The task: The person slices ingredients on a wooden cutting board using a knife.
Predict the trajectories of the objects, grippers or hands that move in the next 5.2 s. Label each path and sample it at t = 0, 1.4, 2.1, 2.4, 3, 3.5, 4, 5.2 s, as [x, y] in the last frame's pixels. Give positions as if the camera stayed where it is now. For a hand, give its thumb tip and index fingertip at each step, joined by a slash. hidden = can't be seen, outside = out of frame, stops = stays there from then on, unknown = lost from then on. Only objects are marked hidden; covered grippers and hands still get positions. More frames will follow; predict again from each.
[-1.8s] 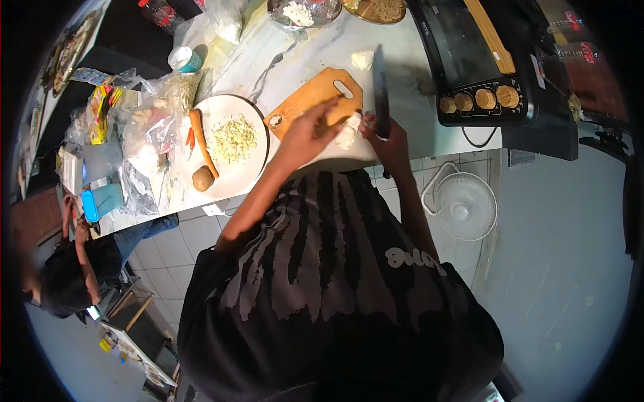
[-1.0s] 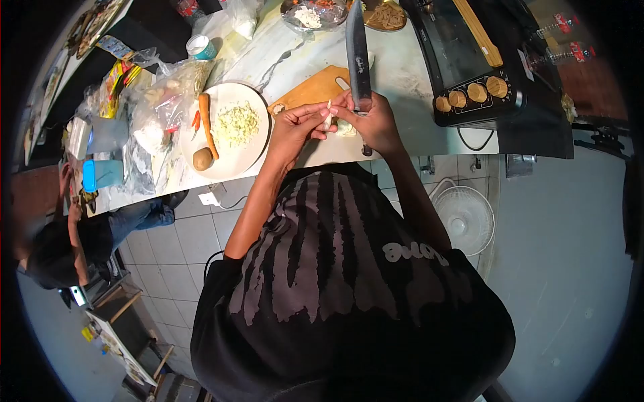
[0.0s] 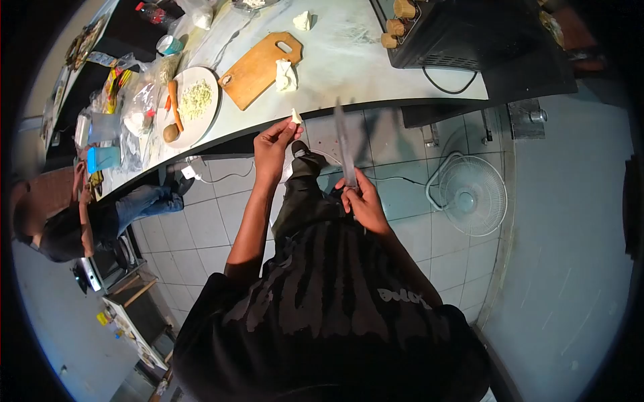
kitchen knife: [345, 153] [262, 95] [253, 88] [246, 81] [247, 78] [255, 76] [267, 88] [236, 77]
small pale cabbage piece: [296, 118] [248, 86] [245, 85] [245, 87] [245, 86] [245, 89] [244, 88] [238, 81]
left hand: [293, 122]/[295, 116] [247, 87]/[244, 83] [245, 87]/[241, 83] [246, 90]/[241, 85] [247, 87]/[241, 83] [246, 89]/[243, 85] [245, 94]/[246, 83] [236, 80]/[237, 75]
right hand: [345, 182]/[341, 163] [288, 125]/[268, 96] [283, 120]/[262, 89] [274, 109]/[255, 81] [271, 104]/[254, 77] [272, 100]/[264, 76] [269, 119]/[278, 92] [249, 103]/[245, 80]

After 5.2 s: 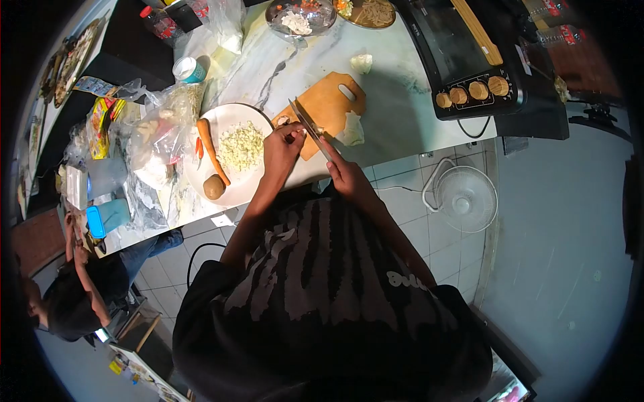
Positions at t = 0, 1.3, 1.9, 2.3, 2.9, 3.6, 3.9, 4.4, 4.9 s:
kitchen knife: [311, 131] [311, 134] [309, 132] [309, 132] [308, 131] [310, 131] [321, 123] [312, 130] [313, 130]

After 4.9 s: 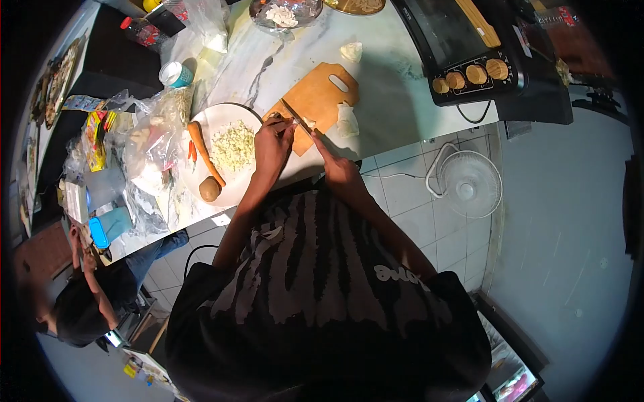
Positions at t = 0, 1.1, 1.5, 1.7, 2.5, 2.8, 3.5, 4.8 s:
kitchen knife: [304, 125] [299, 121] [300, 121] [299, 123] [296, 125] [296, 123] [295, 126] [290, 123]
right hand: [326, 159]/[318, 131] [323, 154]/[310, 123] [324, 154]/[315, 123] [321, 157]/[314, 127] [326, 159]/[312, 136] [325, 160]/[312, 132] [318, 158]/[312, 129] [319, 151]/[301, 121]

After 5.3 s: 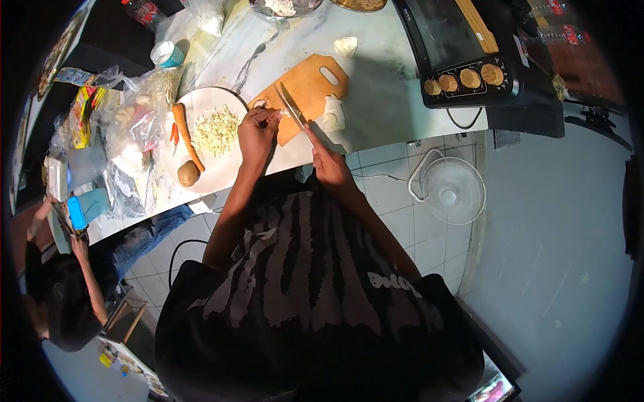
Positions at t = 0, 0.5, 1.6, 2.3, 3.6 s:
left hand: [279, 113]/[276, 108] [277, 113]/[275, 110] [289, 116]/[285, 109] [287, 113]/[284, 110] [294, 111]/[291, 104]

